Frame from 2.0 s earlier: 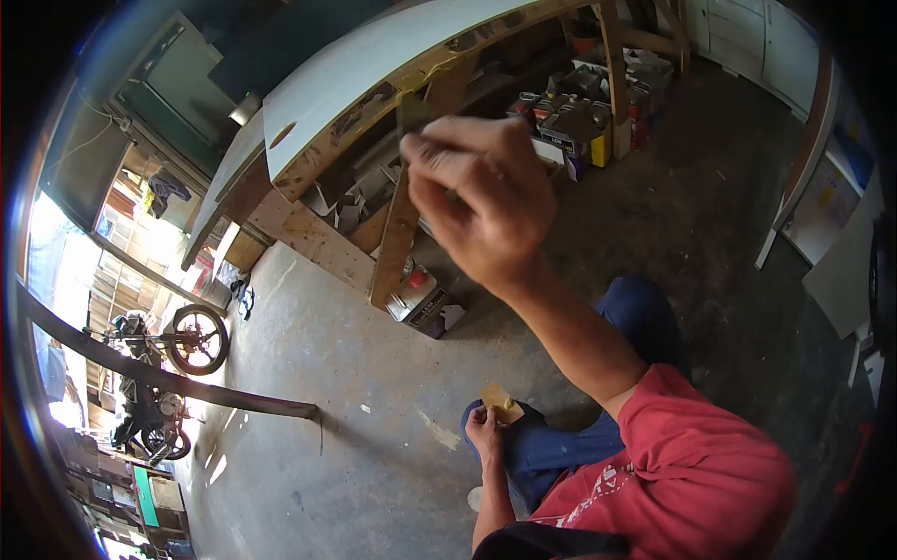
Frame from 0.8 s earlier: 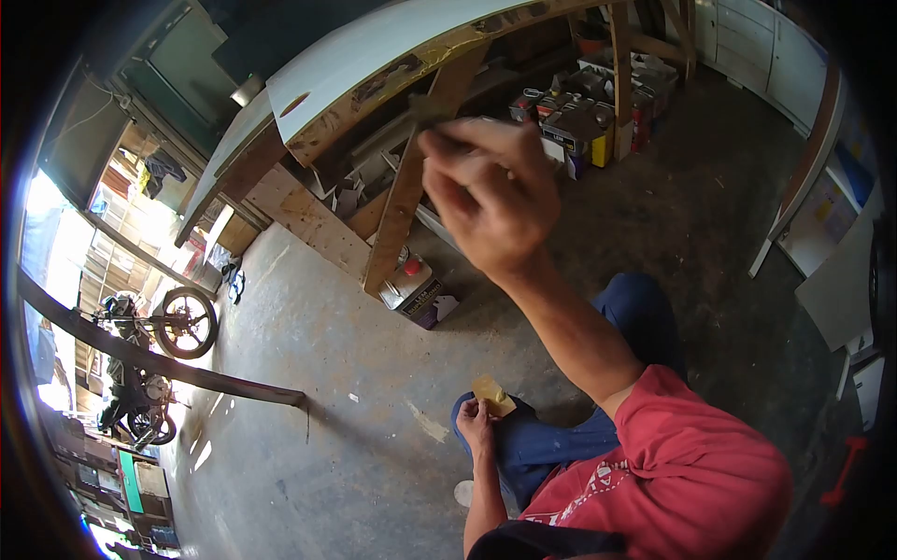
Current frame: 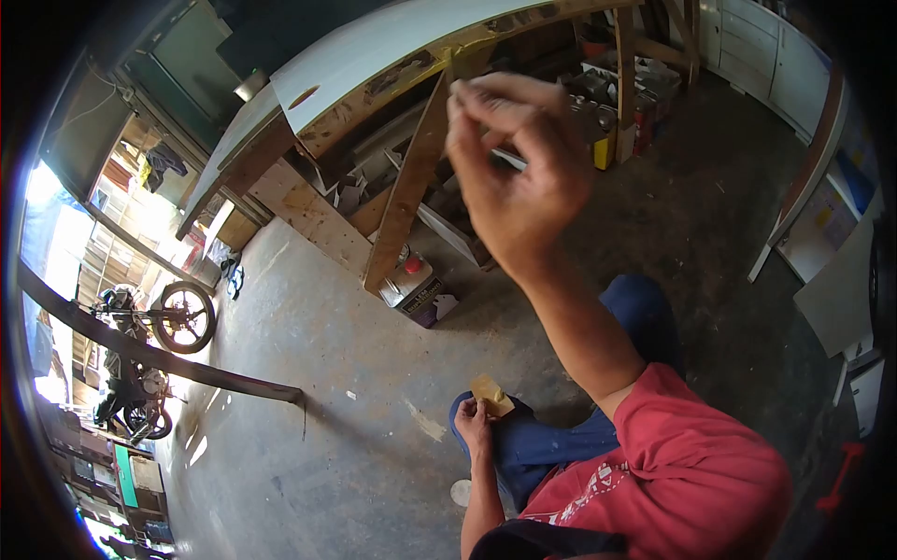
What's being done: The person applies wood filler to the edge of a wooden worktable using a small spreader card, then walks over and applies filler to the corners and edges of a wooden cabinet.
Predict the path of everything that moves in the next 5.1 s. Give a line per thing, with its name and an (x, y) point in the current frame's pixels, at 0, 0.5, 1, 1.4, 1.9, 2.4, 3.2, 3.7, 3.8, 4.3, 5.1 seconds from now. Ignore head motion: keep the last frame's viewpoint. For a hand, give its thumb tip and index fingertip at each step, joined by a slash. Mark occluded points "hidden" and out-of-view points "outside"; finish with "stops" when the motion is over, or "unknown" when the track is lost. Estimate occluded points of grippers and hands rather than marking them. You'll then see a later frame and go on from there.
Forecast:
small filler spreader card: (467, 64) (460, 113) (543, 43) (515, 48) (533, 43) (527, 42) (506, 43) (508, 94) (508, 105) (508, 165) (513, 296)
cardboard piece with yellow filler: (491, 396) (490, 396) (491, 396) (493, 394) (493, 393) (493, 392) (494, 393) (493, 392) (494, 392) (475, 358) (444, 315)
left hand: (480, 398)/(482, 399) (478, 398)/(479, 399) (480, 397)/(482, 398) (480, 395)/(482, 397) (482, 394)/(483, 396) (481, 393)/(483, 395) (482, 393)/(484, 395) (481, 394)/(483, 396) (481, 394)/(483, 395) (461, 366)/(465, 367) (420, 332)/(419, 325)
right hand: (456, 116)/(466, 93) (469, 145)/(484, 128) (546, 65)/(558, 56) (519, 80)/(537, 75) (528, 81)/(549, 67) (528, 72)/(541, 58) (499, 84)/(506, 70) outside outside (560, 163)/(556, 160) (541, 301)/(534, 296)

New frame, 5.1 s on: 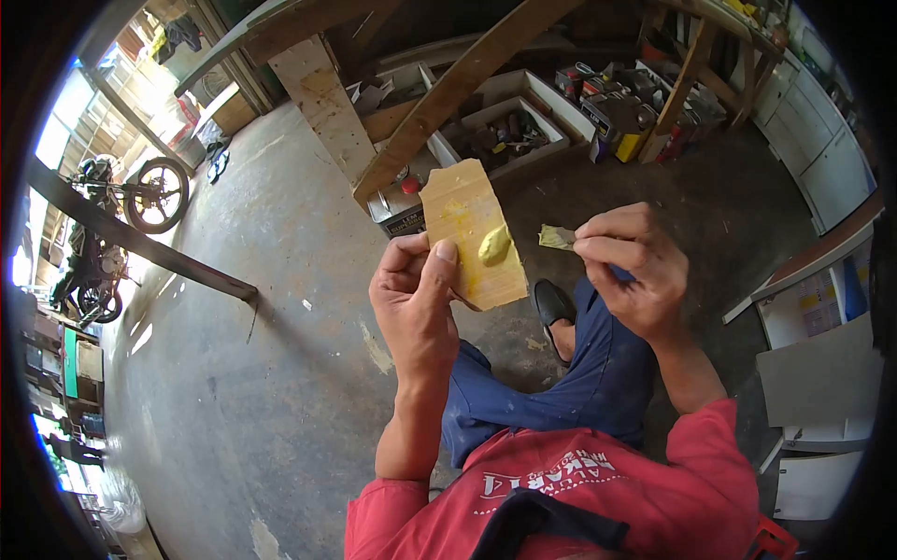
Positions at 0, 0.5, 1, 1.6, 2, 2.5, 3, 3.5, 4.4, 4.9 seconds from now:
small filler spreader card: (558, 238) (526, 243) (651, 96) outside (546, 20) outside outside outside outside (635, 22)
cardboard piece with yellow filler: (472, 235) (475, 244) (447, 273) (451, 346) stops
left hand: (440, 246)/(438, 239) (450, 252)/(449, 244) (427, 280)/(427, 281) (439, 342)/(439, 344) stops
right hand: (581, 254)/(587, 245) (562, 280)/(548, 258) (670, 128)/(685, 108) (604, 23)/(626, 16) (537, 55)/(554, 42) (536, 41)/(549, 19) (508, 22)/(526, 22) (519, 35)/(535, 16) (655, 27)/(674, 20) (619, 50)/(636, 42)

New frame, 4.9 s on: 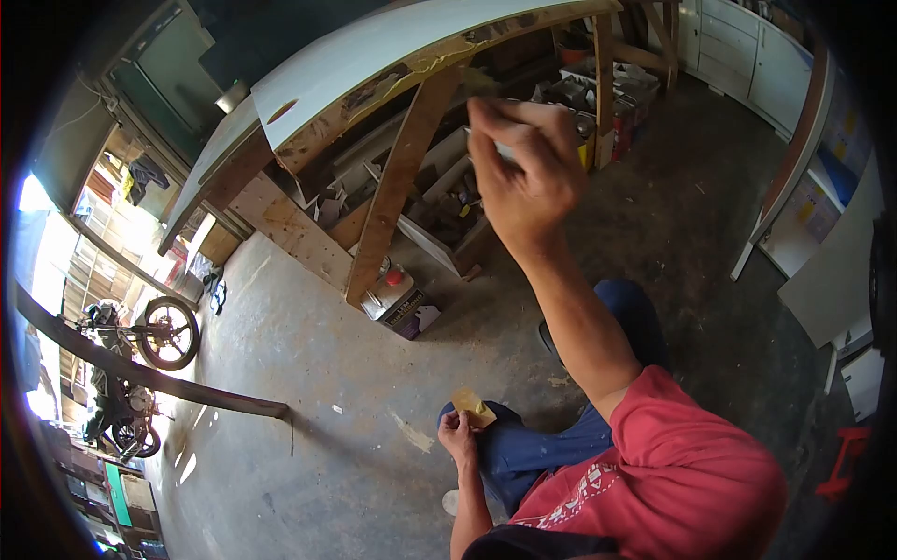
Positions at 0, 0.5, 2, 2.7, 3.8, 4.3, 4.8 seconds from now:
small filler spreader card: (476, 84) (493, 71) (518, 142) (481, 341) (399, 62) (437, 278) (453, 291)
cardboard piece with yellow filler: (474, 409) (474, 408) (461, 387) (371, 343) (476, 393) (418, 321) (431, 321)
left hand: (462, 410)/(463, 412) (463, 408)/(464, 411) (449, 394)/(452, 398) (352, 359)/(355, 342) (465, 396)/(468, 399) (395, 335)/(402, 322) (405, 333)/(410, 318)
right hand: (479, 116)/(480, 108) (492, 108)/(497, 102) (553, 140)/(554, 115) (514, 346)/(500, 346) outside (454, 263)/(435, 242) (466, 278)/(455, 264)

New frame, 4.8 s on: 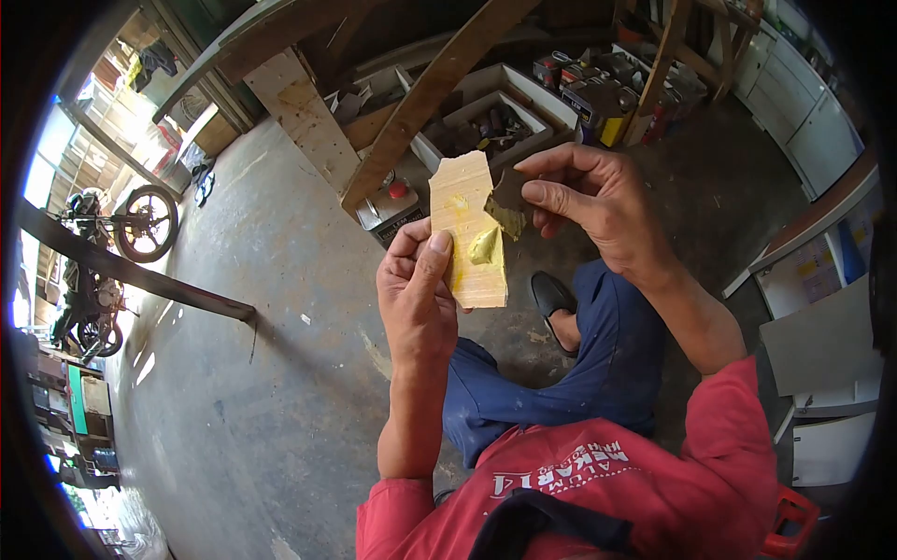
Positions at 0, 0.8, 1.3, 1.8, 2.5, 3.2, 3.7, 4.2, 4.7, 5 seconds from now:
small filler spreader card: (509, 202) outside outside outside outside outside outside outside outside outside
cardboard piece with yellow filler: (468, 231) (459, 324) (460, 331) (460, 331) (461, 330) (461, 331) (461, 330) (462, 330) (462, 328) (459, 318)
left hand: (436, 237)/(443, 222) (446, 325)/(449, 328) stops

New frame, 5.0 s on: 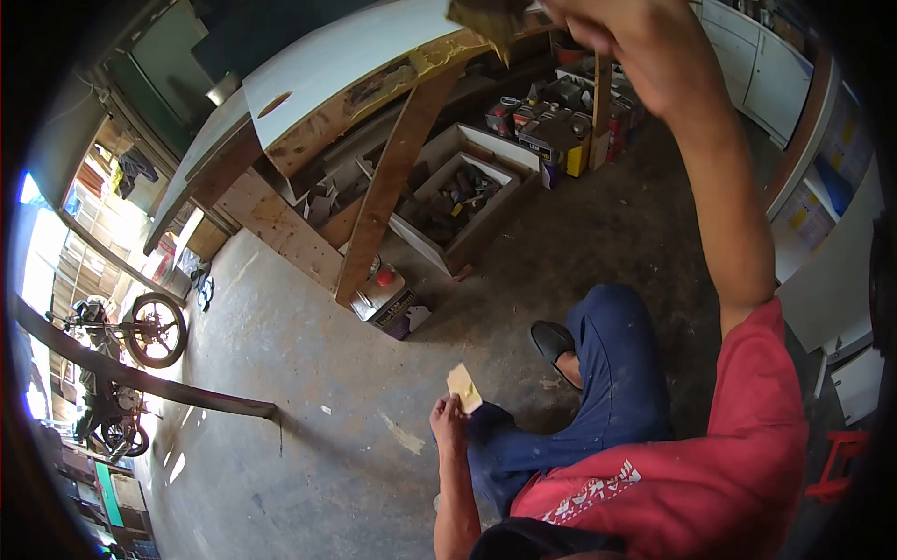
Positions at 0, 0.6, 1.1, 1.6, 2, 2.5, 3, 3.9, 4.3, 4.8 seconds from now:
small filler spreader card: (486, 20) (470, 290) (500, 299) (486, 317) (509, 322) (542, 49) (474, 6) (455, 27) (452, 27) (484, 17)
cardboard piece with yellow filler: (464, 388) (449, 312) (466, 326) (468, 327) (456, 332) (456, 377) (468, 403) stops
left hand: (453, 392)/(457, 392) (421, 327)/(426, 310) (436, 328)/(443, 313) (443, 335)/(456, 321) (433, 343)/(446, 326) (441, 382)/(447, 375) (458, 406)/(464, 406) stops
right hand: (529, 1)/outside (487, 280)/(472, 257) (517, 281)/(501, 263) (517, 321)/(518, 308) (536, 324)/(540, 323) (592, 46)/(580, 10) outside outside outside outside

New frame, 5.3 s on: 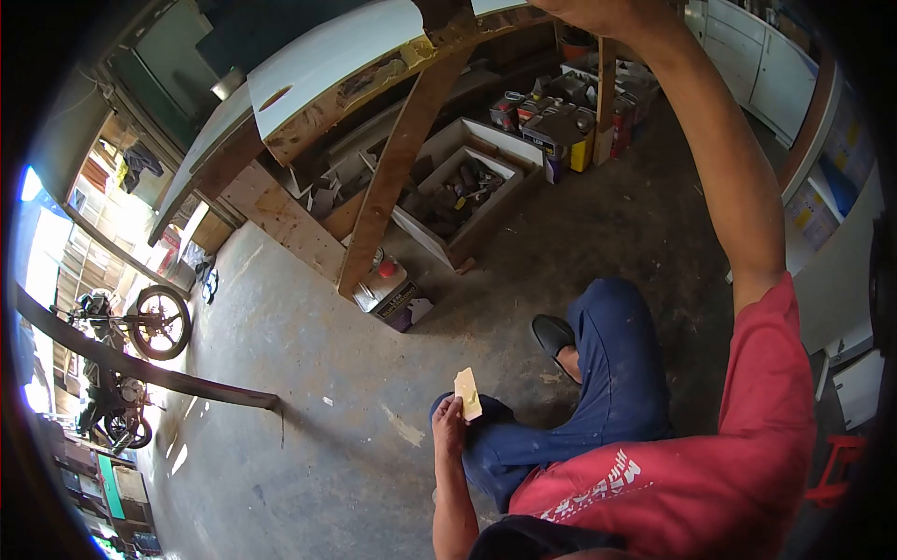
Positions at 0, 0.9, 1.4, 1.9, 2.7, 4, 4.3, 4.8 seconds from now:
small filler spreader card: (447, 20) (422, 29) (403, 11) (482, 16) outside (528, 219) (497, 15) (403, 39)
cardboard piece with yellow filler: (468, 393) (467, 393) (467, 394) (468, 394) (469, 392) (428, 349) (454, 367) (468, 393)
left hand: (457, 396)/(462, 396) (457, 397)/(462, 397) (456, 396)/(462, 396) (457, 396)/(463, 396) (457, 395)/(463, 393) (405, 353)/(411, 338) (439, 371)/(445, 367) (458, 395)/(463, 395)
right hand: outside outside outside outside outside (554, 220)/(542, 207) (539, 12)/outside (421, 13)/(405, 11)

